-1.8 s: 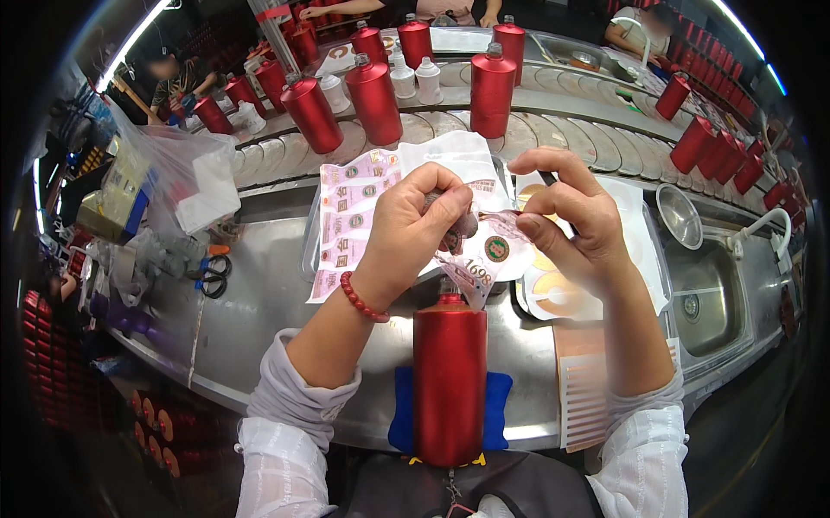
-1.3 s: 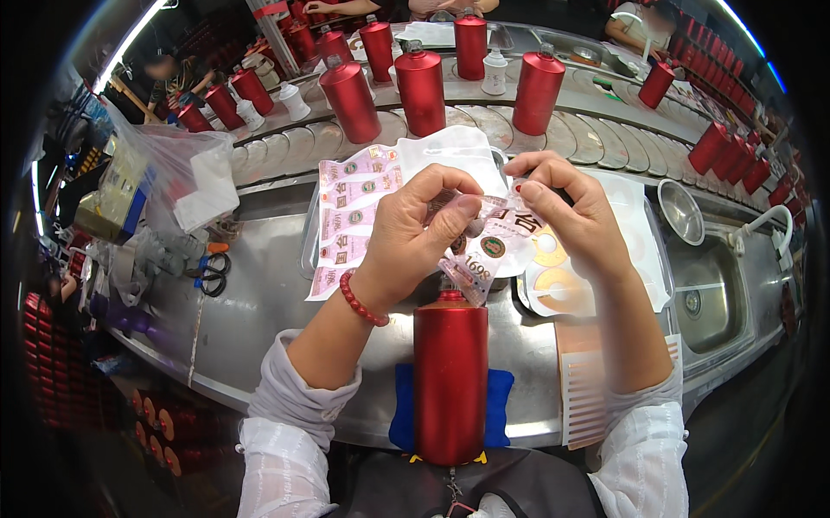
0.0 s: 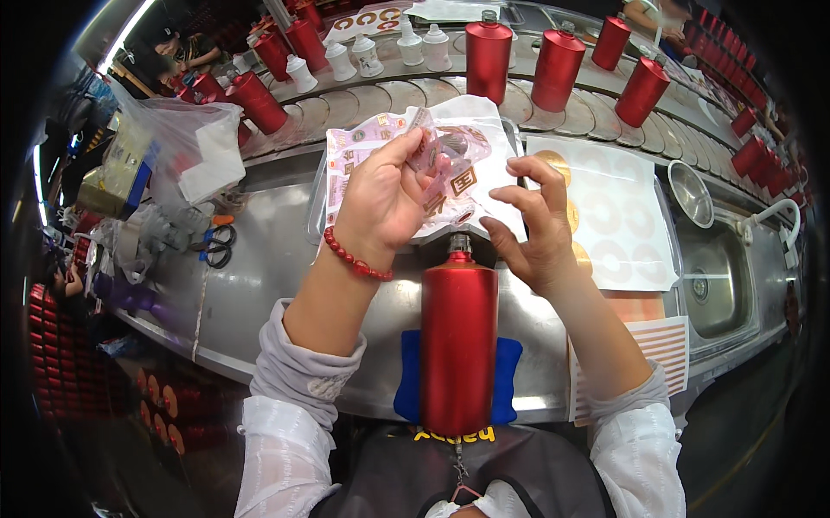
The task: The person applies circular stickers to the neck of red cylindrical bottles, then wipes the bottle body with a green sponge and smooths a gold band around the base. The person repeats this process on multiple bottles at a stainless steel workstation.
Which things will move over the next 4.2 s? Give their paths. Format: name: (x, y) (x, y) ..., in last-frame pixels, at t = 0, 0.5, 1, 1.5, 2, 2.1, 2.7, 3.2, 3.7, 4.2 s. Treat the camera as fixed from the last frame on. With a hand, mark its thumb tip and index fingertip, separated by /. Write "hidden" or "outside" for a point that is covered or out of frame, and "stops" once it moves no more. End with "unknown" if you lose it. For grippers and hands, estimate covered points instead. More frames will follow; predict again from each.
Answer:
clear printed label decal: (441, 152) (422, 194) (405, 226) (427, 275) (435, 280) (436, 276) (422, 214) (398, 153) (521, 147) (606, 230)
clear printed label decal: (459, 189) (476, 227) (500, 238) (477, 238) (480, 250) (482, 248) (491, 193) (431, 183) stops
dark green scraper: hidden hidden hidden (516, 226) (524, 232) (523, 232) (503, 217) (491, 207) (586, 215) hidden
left hand: (409, 128)/(423, 131) (399, 166)/(411, 167) (415, 162)/(424, 170) (452, 207)/(447, 211) (463, 223)/(462, 233) (461, 222)/(460, 233) (383, 159)/(417, 169) (338, 111)/(387, 110) (453, 141)/(485, 138) (461, 428)/(433, 331)
right hand: (491, 223)/(495, 190) (524, 230)/(532, 231) (560, 248)/(555, 239) (467, 256)/(469, 235) (478, 252)/(486, 242) (479, 250)/(485, 242) (468, 157)/(479, 157) (458, 207)/(459, 151) (601, 159)/(583, 156) (620, 203)/(624, 202)

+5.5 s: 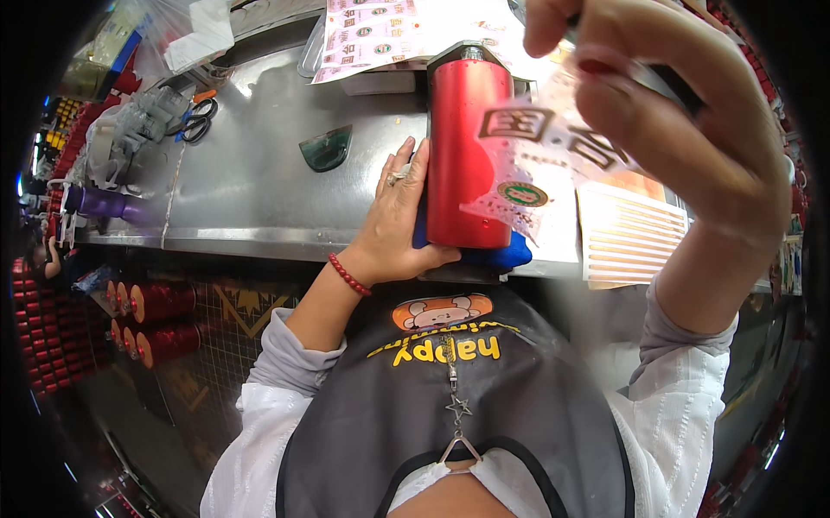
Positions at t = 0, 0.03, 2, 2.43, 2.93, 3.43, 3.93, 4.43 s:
clear printed label decal: (538, 158) (536, 156) (481, 145) (482, 153) (480, 155) (477, 165) stops
dark green scraper: (664, 85) (649, 76) (536, 176) (531, 192) (537, 176) hidden hidden hidden
left hand: (461, 255)/(421, 146) (459, 253)/(420, 144) (465, 188)/(442, 101) (461, 236)/(435, 108) (452, 174)/(423, 99) (460, 91)/(446, 80) (462, 96)/(445, 79) (458, 104)/(433, 82)
right hand: (556, 126)/(567, 112) (552, 116)/(563, 105) (501, 195)/(517, 116) (493, 244)/(517, 124) (501, 194)/(524, 116) (490, 114)/(508, 92) stops

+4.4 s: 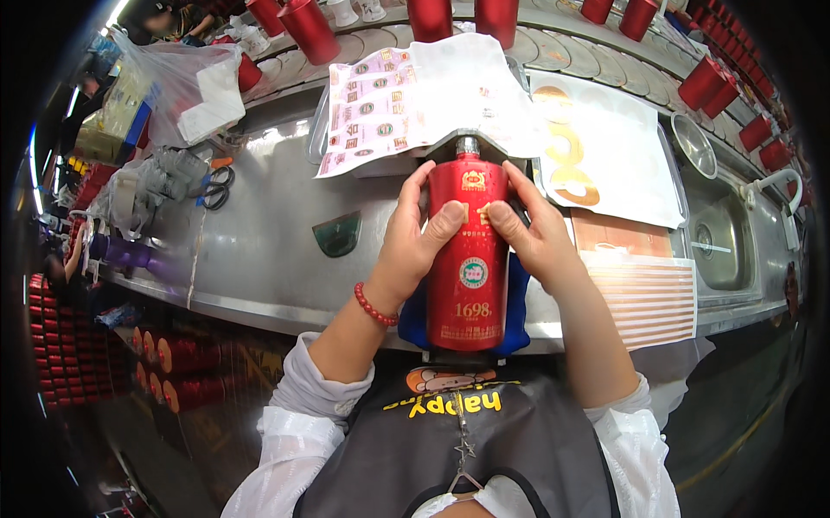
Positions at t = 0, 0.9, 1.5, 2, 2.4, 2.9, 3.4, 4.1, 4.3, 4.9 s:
dark green scraper: (337, 233) (337, 233) (337, 233) (347, 228) (351, 234) (416, 194) (408, 247) (438, 302) (405, 303) (435, 239)
dark green scraper: hidden (526, 282) (500, 246) (474, 214) (506, 201) (510, 206) (537, 252) (516, 307) (535, 301) (497, 262)
left hand: (455, 204)/(436, 168) (459, 330)/(422, 203) (469, 231)/(480, 170) (354, 240)/(337, 207) (356, 248)/(346, 216) (377, 162)/(409, 172) (420, 238)/(408, 213) (437, 289)/(422, 261) (424, 293)/(411, 265) (438, 238)/(431, 213)
right hand: (492, 206)/(510, 169) (485, 333)/(511, 219) (509, 296)/(525, 222) (474, 201)/(477, 185) (499, 210)/(504, 198) (505, 197)/(509, 158) (528, 241)/(531, 209) (513, 298)/(519, 262) (520, 297)/(524, 264) (492, 274)/(495, 244)

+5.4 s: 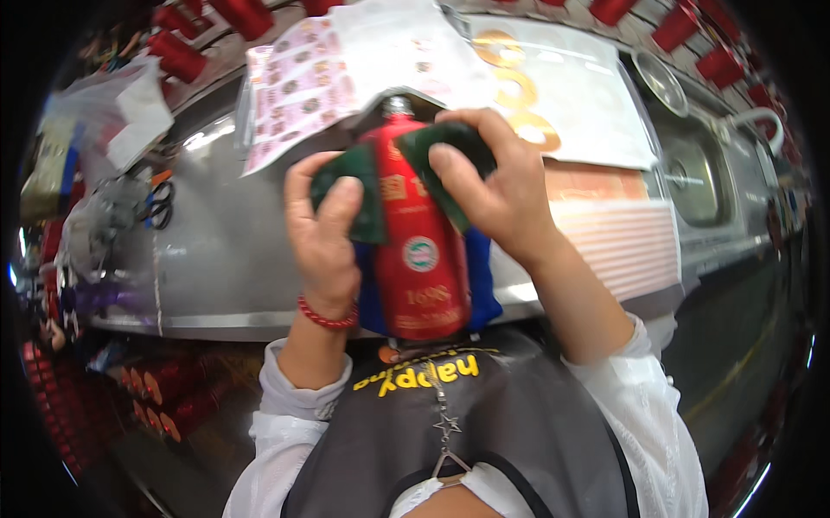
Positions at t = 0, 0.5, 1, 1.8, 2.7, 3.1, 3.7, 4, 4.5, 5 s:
dark green scraper: (350, 190) (336, 247) stops
thin gold strip: hidden hidden hidden (586, 181) (430, 312) (426, 313) (427, 311) (428, 312) (431, 311) (435, 309)
left hand: (342, 185)/(333, 156) (318, 239)/(289, 209) (352, 282)/(337, 250) (352, 288)/(342, 252) (393, 317)/(390, 320) (387, 315)/(385, 319) (388, 313)/(386, 318) (391, 314)/(387, 319) (393, 314)/(390, 315) (395, 306)/(392, 308)
right hand: (449, 154)/(454, 122) (607, 211)/(593, 191) (583, 199)/(575, 195) (582, 185)/(584, 183) (459, 310)/(472, 301) (459, 318)/(473, 305) (458, 314)/(476, 303) (457, 314)/(475, 303) (458, 313)/(478, 301) (461, 312)/(484, 302)

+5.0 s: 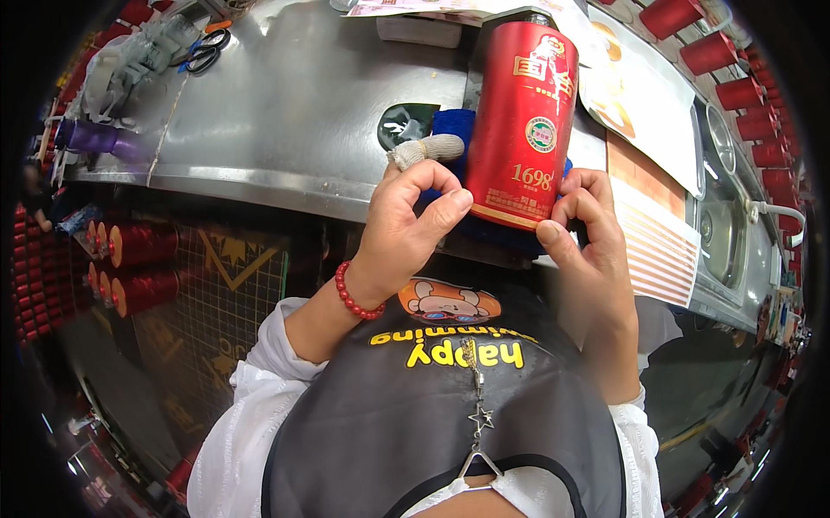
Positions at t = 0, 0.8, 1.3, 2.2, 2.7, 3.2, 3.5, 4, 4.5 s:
clear printed label decal: (541, 127) (541, 127) (541, 127) (522, 120) (502, 114) (497, 114) hidden hidden hidden
thin gold strip: (504, 216) (505, 213) (514, 218) (531, 227) (529, 224) (539, 228) stops
left hand: (463, 197)/(453, 203) (445, 240)/(457, 197) (509, 262)/(539, 236) (478, 245)/(503, 252) (478, 226)/(499, 230) (479, 232)/(516, 233) (474, 230)/(492, 245) (477, 234)/(495, 249) (478, 232)/(505, 244)
right hand: (533, 228)/(556, 228) (539, 227)/(560, 228) (544, 229)/(553, 228) (562, 241)/(574, 244) (565, 236)/(576, 242) (570, 240)/(580, 246) (567, 239)/(577, 245) (562, 238)/(573, 245) (558, 234)/(567, 242)

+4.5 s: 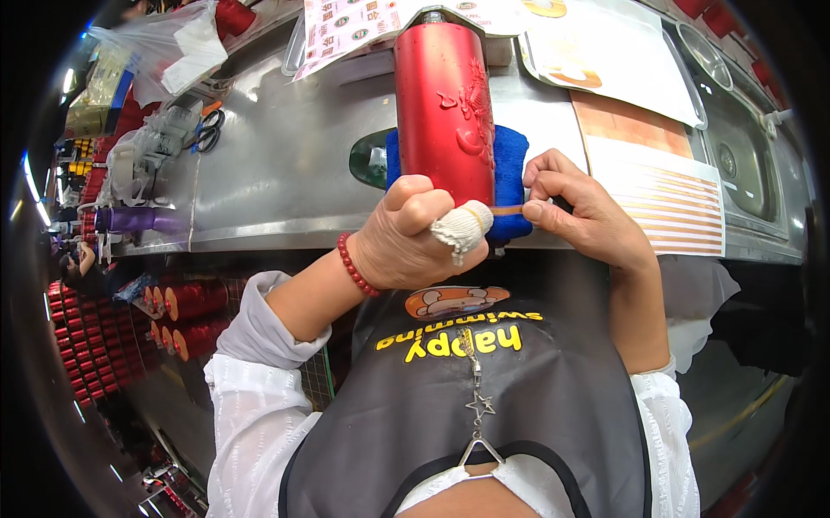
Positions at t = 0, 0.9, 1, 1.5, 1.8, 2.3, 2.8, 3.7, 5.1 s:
thin gold strip: (504, 210) (497, 209) (477, 211) (465, 210) (457, 210) (454, 214) (458, 212) (437, 215) (443, 209)
left hand: (450, 232)/(472, 236) (448, 232)/(467, 238) (434, 237)/(448, 241) (466, 212)/(492, 179) (436, 208)/(393, 139) (442, 201)/(407, 135) (434, 204)/(408, 137) (425, 218)/(386, 166) (406, 218)/(402, 199)
right hand: (523, 212)/(542, 219) (513, 211)/(530, 214) (507, 214)/(524, 217) (516, 211)/(525, 207) (507, 226)/(498, 193) (504, 240)/(468, 212) (503, 238)/(473, 206) (460, 224)/(467, 159) (451, 221)/(453, 169)

